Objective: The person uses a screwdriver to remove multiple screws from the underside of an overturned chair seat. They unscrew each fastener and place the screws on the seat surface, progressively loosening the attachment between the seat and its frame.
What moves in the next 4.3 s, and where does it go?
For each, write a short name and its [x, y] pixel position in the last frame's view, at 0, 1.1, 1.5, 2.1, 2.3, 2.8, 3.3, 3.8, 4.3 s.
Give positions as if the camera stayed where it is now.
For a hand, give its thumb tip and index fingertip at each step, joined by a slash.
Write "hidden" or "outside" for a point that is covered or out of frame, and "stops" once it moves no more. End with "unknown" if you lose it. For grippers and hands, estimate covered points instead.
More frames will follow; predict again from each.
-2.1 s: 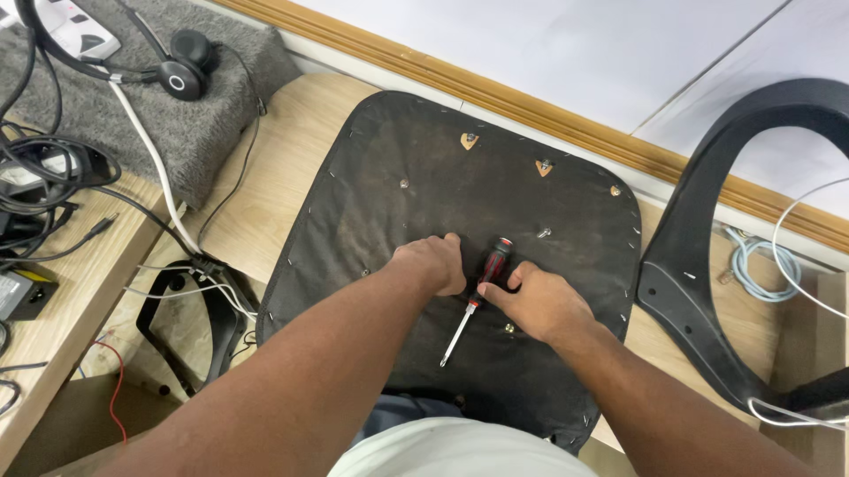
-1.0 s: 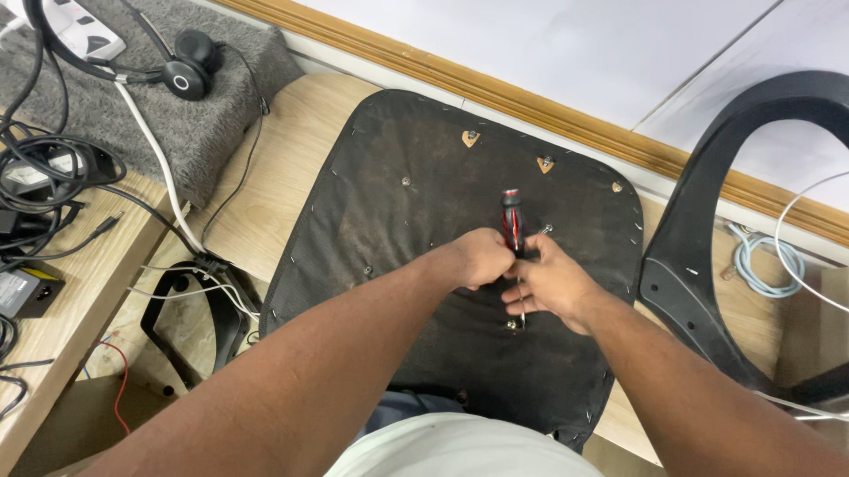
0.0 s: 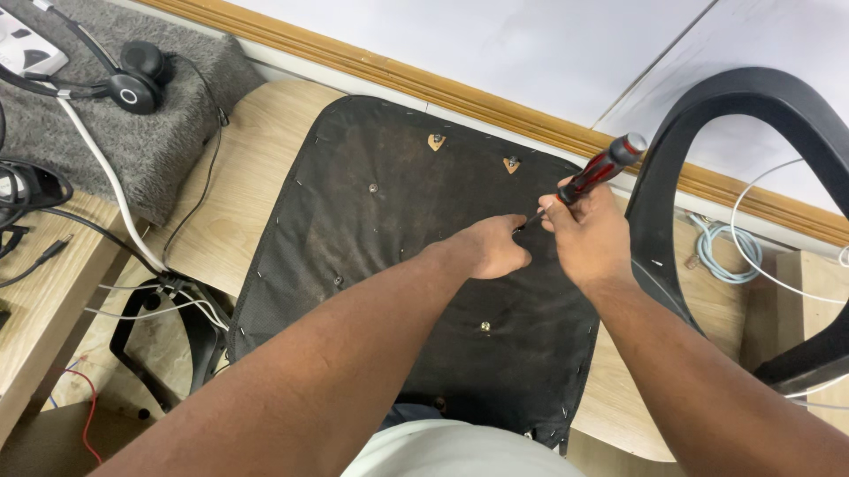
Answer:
red and black screwdriver: [584, 183] [585, 176] [577, 164] [577, 171] [569, 167] [568, 165] [560, 167] [561, 169] [576, 172]
left hand: [519, 262]/[517, 218] [520, 261]/[521, 214] [514, 259]/[519, 209] [519, 256]/[515, 213] [522, 256]/[517, 211] [484, 265]/[489, 220] [467, 292]/[475, 226] [460, 305]/[470, 232] [459, 305]/[469, 233]
right hand: [546, 202]/[563, 192] [550, 198]/[566, 192] [556, 172]/[568, 160] [557, 179]/[562, 160] [543, 179]/[555, 168] [547, 172]/[564, 168] [542, 180]/[559, 161] [542, 181]/[557, 163] [553, 185]/[564, 164]

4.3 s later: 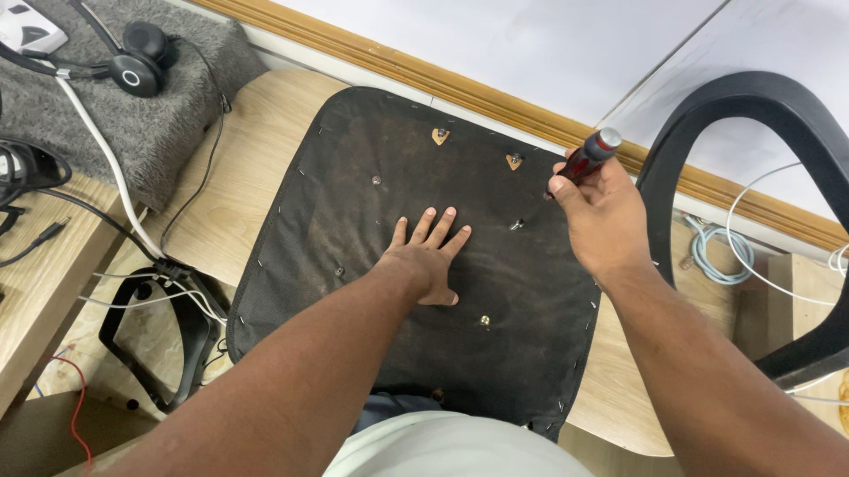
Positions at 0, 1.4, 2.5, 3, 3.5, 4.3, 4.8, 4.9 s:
red and black screwdriver: [576, 170] [512, 234] [510, 235] stops
right hand: [553, 181]/[564, 161] [505, 251]/[510, 229] [512, 246]/[523, 216] [518, 228]/[522, 222] [514, 223]/[521, 227] [512, 226]/[528, 210] [507, 227]/[526, 217] [513, 229]/[521, 229]

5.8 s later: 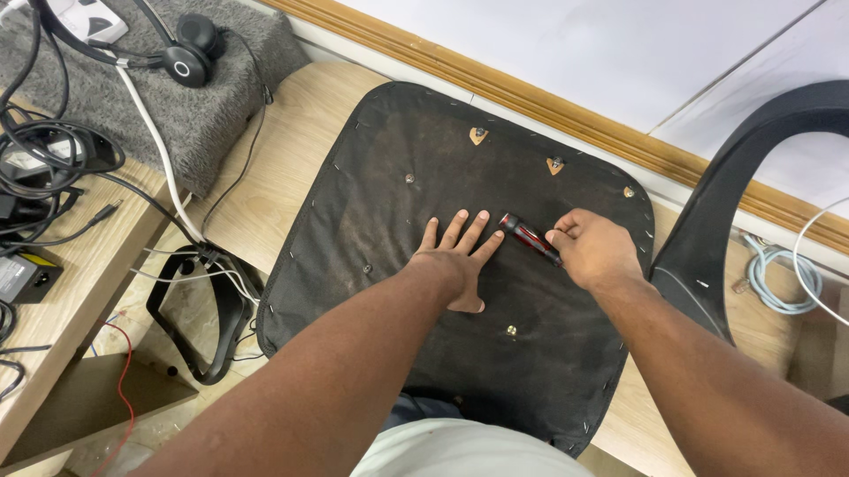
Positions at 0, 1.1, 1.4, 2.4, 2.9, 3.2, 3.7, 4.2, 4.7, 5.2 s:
right hand: [548, 237]/[559, 238] [549, 237]/[556, 230] [545, 235]/[566, 243] [553, 221]/[566, 245] [548, 227]/[569, 238] [557, 240]/[556, 221] [552, 235]/[551, 227] [551, 239]/[547, 233] [548, 227]/[563, 220] [554, 241]/[561, 218]

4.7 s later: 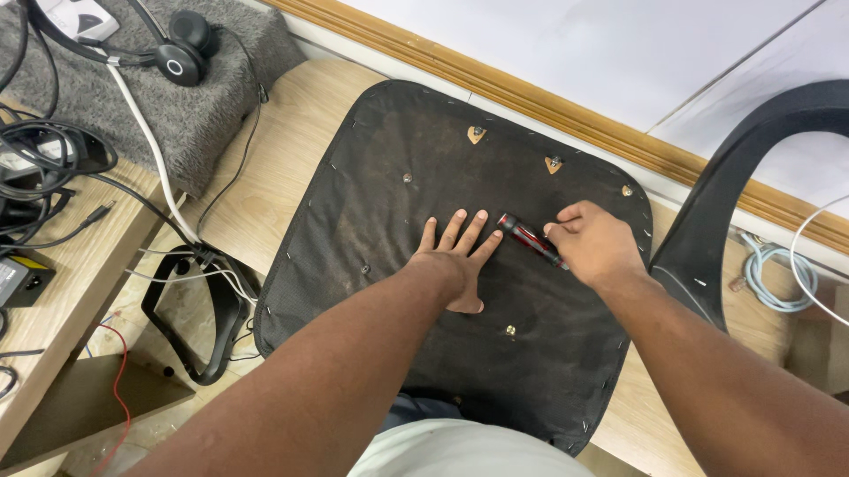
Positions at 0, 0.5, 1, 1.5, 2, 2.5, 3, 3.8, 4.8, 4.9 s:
right hand: [547, 226]/[561, 220] [552, 241]/[559, 218] [545, 228]/[565, 227] [548, 237]/[556, 232] [547, 227]/[566, 244] [546, 232]/[565, 241] [547, 233]/[555, 234] [553, 236]/[557, 240] stops

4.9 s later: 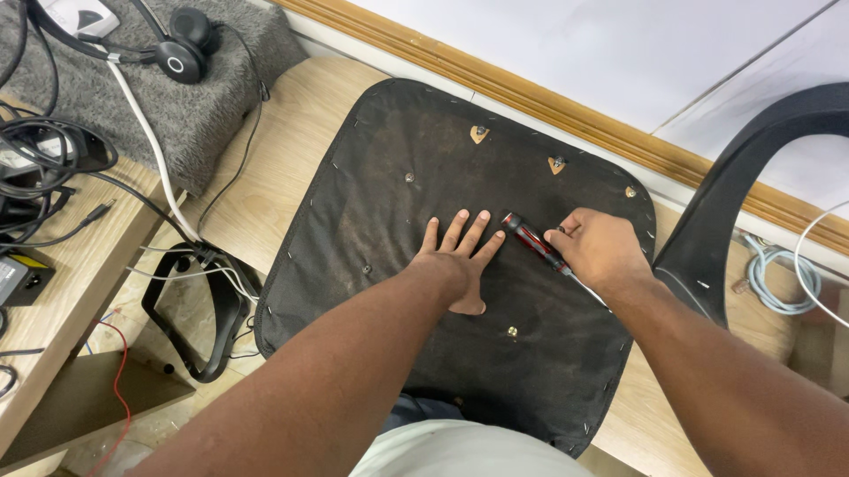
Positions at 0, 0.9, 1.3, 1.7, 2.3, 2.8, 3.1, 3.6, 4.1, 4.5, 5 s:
red and black screwdriver: [549, 256] [549, 256] [549, 256] [533, 262] [551, 269] [548, 274] [544, 265] [541, 255] [544, 253] [500, 217] [498, 178]
left hand: [480, 306]/[502, 235] [477, 306]/[502, 236] [478, 307]/[502, 236] [482, 306]/[502, 234] [484, 305]/[504, 232] [447, 244]/[437, 182] [431, 229]/[423, 174] [455, 222]/[435, 178] [468, 209]/[435, 182] [485, 191]/[472, 174] [466, 210]/[468, 222]
right hand: [549, 239]/[564, 241] [551, 231]/[566, 234] [549, 241]/[552, 245] [529, 285]/[548, 254] [546, 282]/[565, 259] [546, 269]/[546, 275] [542, 267]/[543, 269] [544, 269]/[545, 271] [549, 271]/[555, 273] [524, 228]/[517, 229] [524, 189]/[526, 211]

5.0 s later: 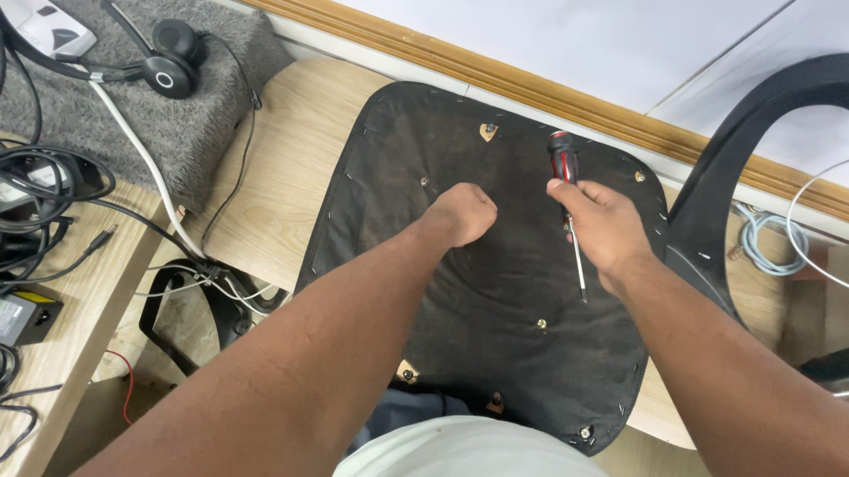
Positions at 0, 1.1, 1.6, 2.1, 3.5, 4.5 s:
red and black screwdriver: [568, 192] [483, 149] [482, 142] [478, 142] [468, 146] [471, 154]
left hand: [487, 209]/[489, 220] [438, 217]/[417, 170] [438, 221]/[418, 167] [438, 221]/[417, 169] [433, 211]/[414, 175] [413, 193]/[416, 180]
right hand: [551, 185]/[552, 207] [499, 138]/[508, 119] [498, 131]/[508, 116] [493, 132]/[499, 116] [476, 142]/[482, 120] [481, 138]/[502, 130]

